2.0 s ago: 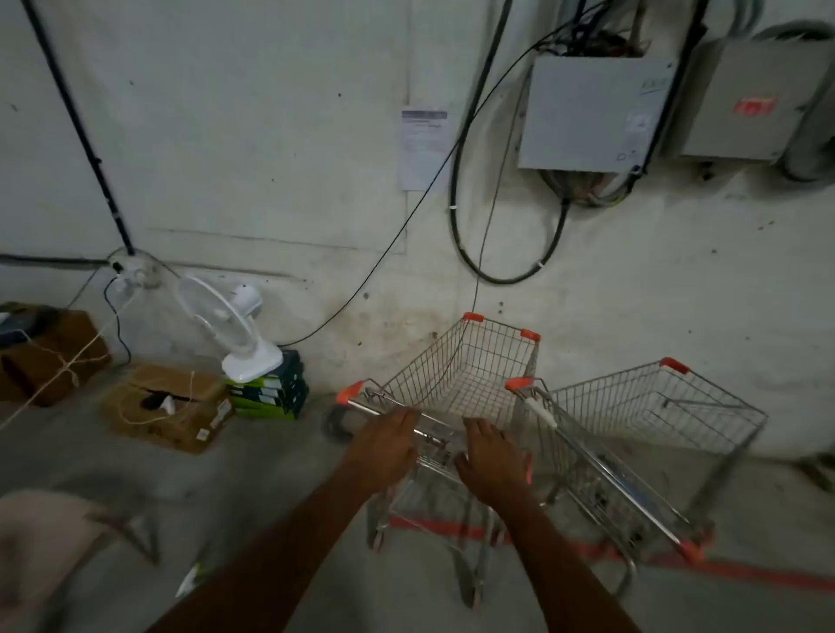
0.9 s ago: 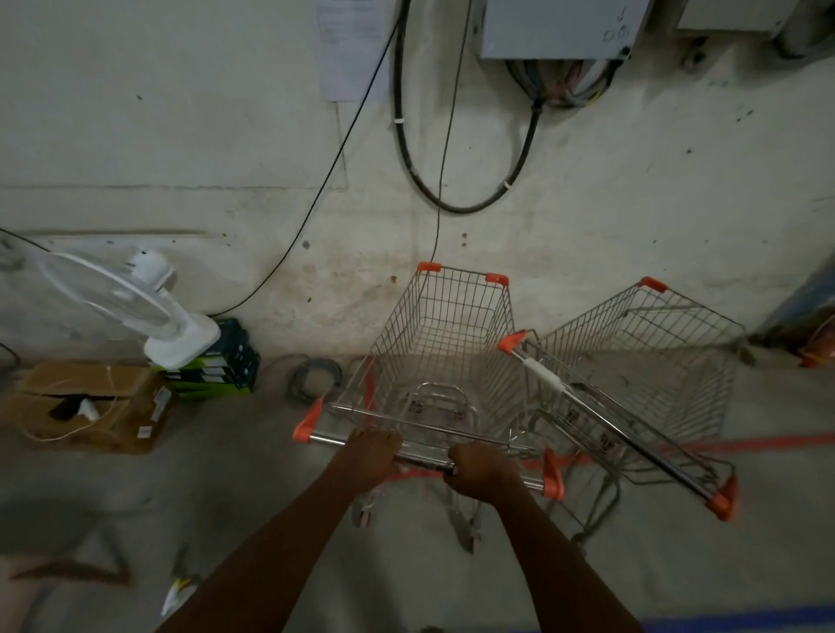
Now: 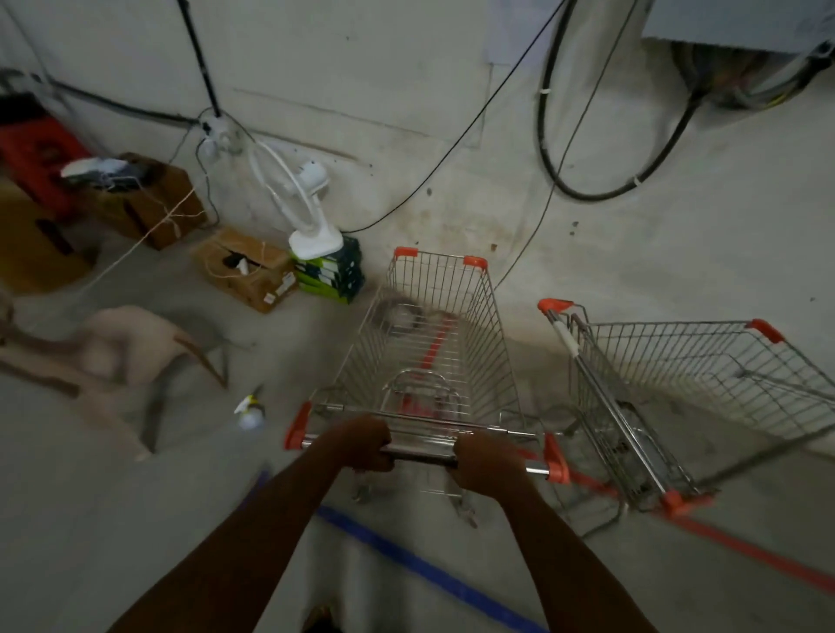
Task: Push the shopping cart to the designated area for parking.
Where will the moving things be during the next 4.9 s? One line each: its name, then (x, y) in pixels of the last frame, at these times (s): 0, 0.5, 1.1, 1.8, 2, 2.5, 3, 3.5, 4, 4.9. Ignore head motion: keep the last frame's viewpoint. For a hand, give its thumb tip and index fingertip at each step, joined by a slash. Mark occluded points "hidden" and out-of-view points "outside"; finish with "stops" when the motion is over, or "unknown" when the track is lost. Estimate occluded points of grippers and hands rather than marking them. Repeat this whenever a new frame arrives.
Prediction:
metal shopping cart with red corners: (428, 359) (386, 417) (358, 439) (225, 435) (168, 436) (26, 438) outside outside outside hidden
left hand: (385, 462)/(374, 455) (375, 559)/(362, 555) (407, 582)/(400, 584) (326, 527)/(322, 543) (282, 516)/(275, 534) (185, 493)/(185, 489) (69, 496)/(72, 503) outside outside outside
right hand: (445, 460)/(465, 457) (458, 524)/(470, 504) (462, 498)/(464, 480) (353, 439)/(353, 429) (307, 430)/(309, 418) (200, 412)/(199, 404) (64, 420)/(55, 420) outside outside outside

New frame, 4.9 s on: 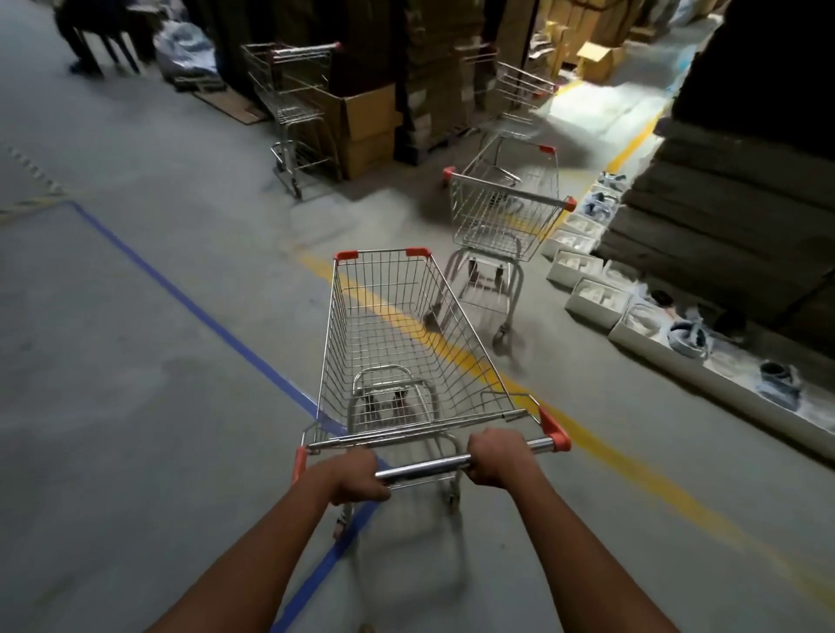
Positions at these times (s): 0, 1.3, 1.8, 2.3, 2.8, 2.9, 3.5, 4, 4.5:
metal shopping cart with red corners: (394, 355) (357, 259) (323, 254) (301, 258) (266, 281) (258, 281) (224, 299) stops
left hand: (386, 494)/(376, 491) (438, 322)/(424, 338) (414, 293)/(406, 317) (386, 261)/(386, 277) (350, 262)/(353, 277) (344, 264)/(347, 280) (327, 288)/(334, 300) (324, 293)/(328, 308) (328, 290)/(326, 298)
right hand: (470, 461)/(477, 454) (436, 284)/(435, 283) (393, 262)/(394, 257) (348, 244)/(341, 246) (306, 259)/(299, 249) (300, 260)/(292, 253) (278, 279)/(273, 277) (277, 278)/(273, 273) (287, 275)/(274, 280)

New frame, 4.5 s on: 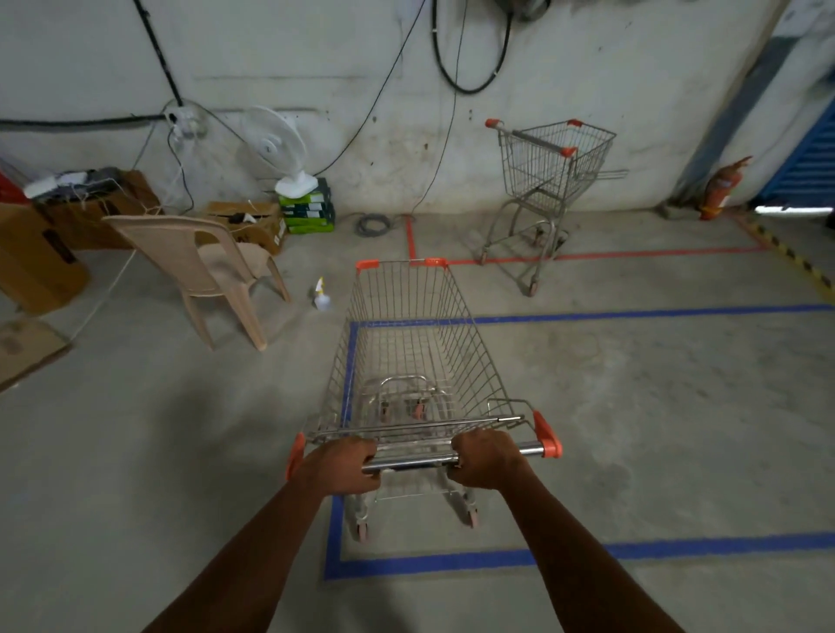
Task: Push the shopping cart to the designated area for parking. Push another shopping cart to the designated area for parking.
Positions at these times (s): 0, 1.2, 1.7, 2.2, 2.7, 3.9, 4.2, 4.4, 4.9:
metal shopping cart with red corners: (411, 359) (401, 417) stops
metal shopping cart with red corners: (548, 166) (548, 166) (548, 166) (548, 166) (547, 172) (558, 195) (557, 205) (561, 208) (588, 222)
left hand: (379, 481)/(373, 471) (622, 276)/(615, 274) (573, 199)/(568, 197) (523, 151)/(523, 148) (513, 133)/(518, 125) (484, 136)/(484, 138) (479, 139)/(481, 140) (482, 136)/(486, 139) (515, 138)/(521, 141)
right hand: (447, 463)/(461, 455) (650, 302)/(651, 301) (601, 217)/(599, 214) (552, 159)/(551, 154) (533, 138)/(538, 135) (497, 145)/(499, 149) (485, 146)/(488, 150) (482, 143)/(484, 148) (509, 142)/(506, 143)

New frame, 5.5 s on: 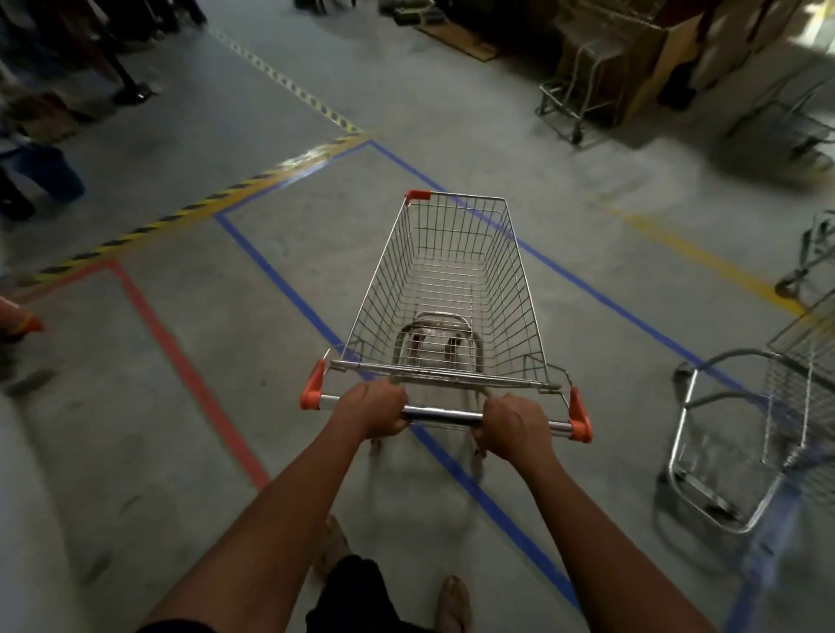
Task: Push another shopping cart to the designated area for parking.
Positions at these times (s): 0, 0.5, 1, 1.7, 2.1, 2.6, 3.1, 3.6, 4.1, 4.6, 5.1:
metal shopping cart with red corners: (447, 300) (474, 254) (510, 202) (569, 139) (608, 119) (669, 104) (729, 103) (771, 112) (805, 136) (789, 170) (772, 154)
left hand: (410, 416)/(398, 411) (398, 317)/(393, 311) (429, 223)/(427, 221) (505, 139)/(501, 141) (538, 107)/(534, 109) (602, 83)/(600, 85) (657, 72)/(655, 77) (697, 62)/(698, 67) (741, 61)/(743, 68) (755, 59)/(754, 71) (775, 55)/(778, 61)
right hand: (474, 422)/(490, 424) (448, 339)/(464, 342) (466, 242)/(482, 250) (533, 156)/(544, 163) (555, 122)/(569, 134) (614, 84)/(631, 103) (668, 74)/(678, 88) (701, 60)/(705, 75) (738, 63)/(729, 81) (723, 78)/(722, 79) (747, 59)/(734, 63)

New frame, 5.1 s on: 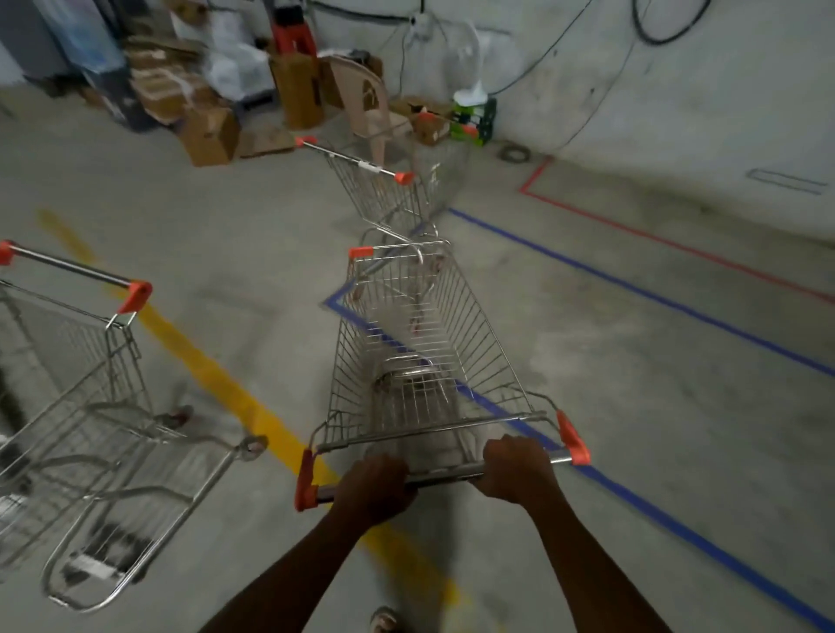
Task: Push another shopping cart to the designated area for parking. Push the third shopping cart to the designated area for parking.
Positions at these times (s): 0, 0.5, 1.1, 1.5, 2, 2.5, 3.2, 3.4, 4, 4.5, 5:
metal shopping cart with red corners: (411, 350) (424, 361) (426, 304) (453, 257) (485, 210) (499, 177) (507, 177) (506, 175) (143, 239) stops
left hand: (415, 480)/(400, 478) (373, 495)/(362, 485) (347, 382)/(342, 376) (384, 312)/(380, 308) (424, 247)/(419, 245) (449, 216)/(447, 216) (455, 212)/(451, 212) (452, 211)/(455, 208) (407, 188)/(412, 175) (268, 190)/(261, 185) (146, 231)/(127, 230)
right hand: (469, 476)/(497, 460) (426, 501)/(462, 497) (378, 394)/(415, 403) (411, 318)/(440, 331) (449, 255)/(471, 266) (479, 243)/(495, 240) (481, 220)/(498, 230) (474, 211)/(494, 228) (458, 176)/(464, 186) (301, 158)/(306, 163) (152, 191)/(156, 192)

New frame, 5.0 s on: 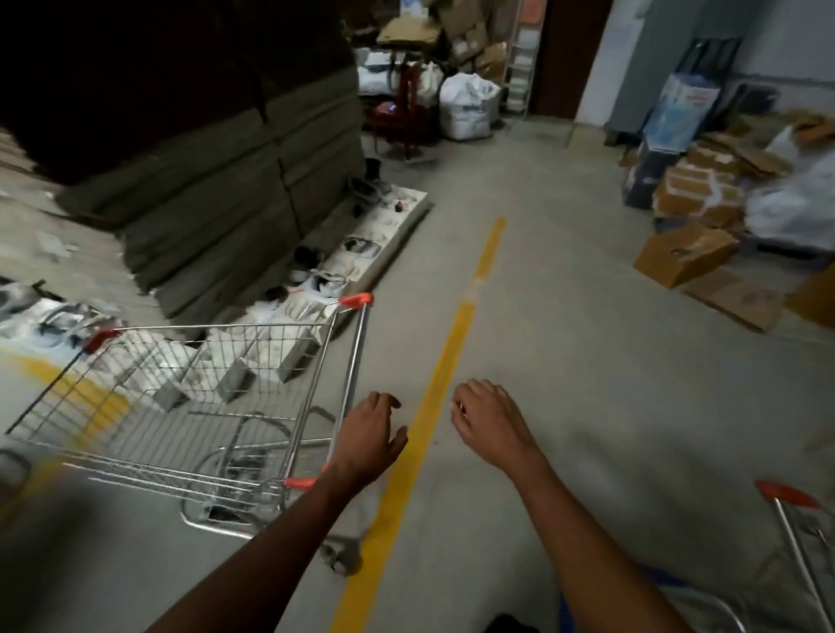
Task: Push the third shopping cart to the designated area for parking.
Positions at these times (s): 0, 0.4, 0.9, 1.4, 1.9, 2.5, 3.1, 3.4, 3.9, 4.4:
metal shopping cart with red corners: (209, 411) (209, 411) (215, 408) (210, 415) (174, 414) (96, 470) outside outside outside outside
left hand: (405, 431)/(395, 410) (379, 374)/(360, 362) (361, 388)/(338, 392) (348, 399)/(340, 409) (323, 368)/(319, 382) (264, 370)/(264, 374) (179, 394)/(181, 408) (117, 424)/(122, 433) outside/(9, 549) outside
right hand: (459, 404)/(463, 407) (393, 335)/(393, 333) (371, 338)/(350, 331) (359, 337)/(358, 334) (324, 321)/(320, 312) (244, 326)/(237, 323) (131, 367)/(119, 370) (56, 413)/(37, 423) outside outside

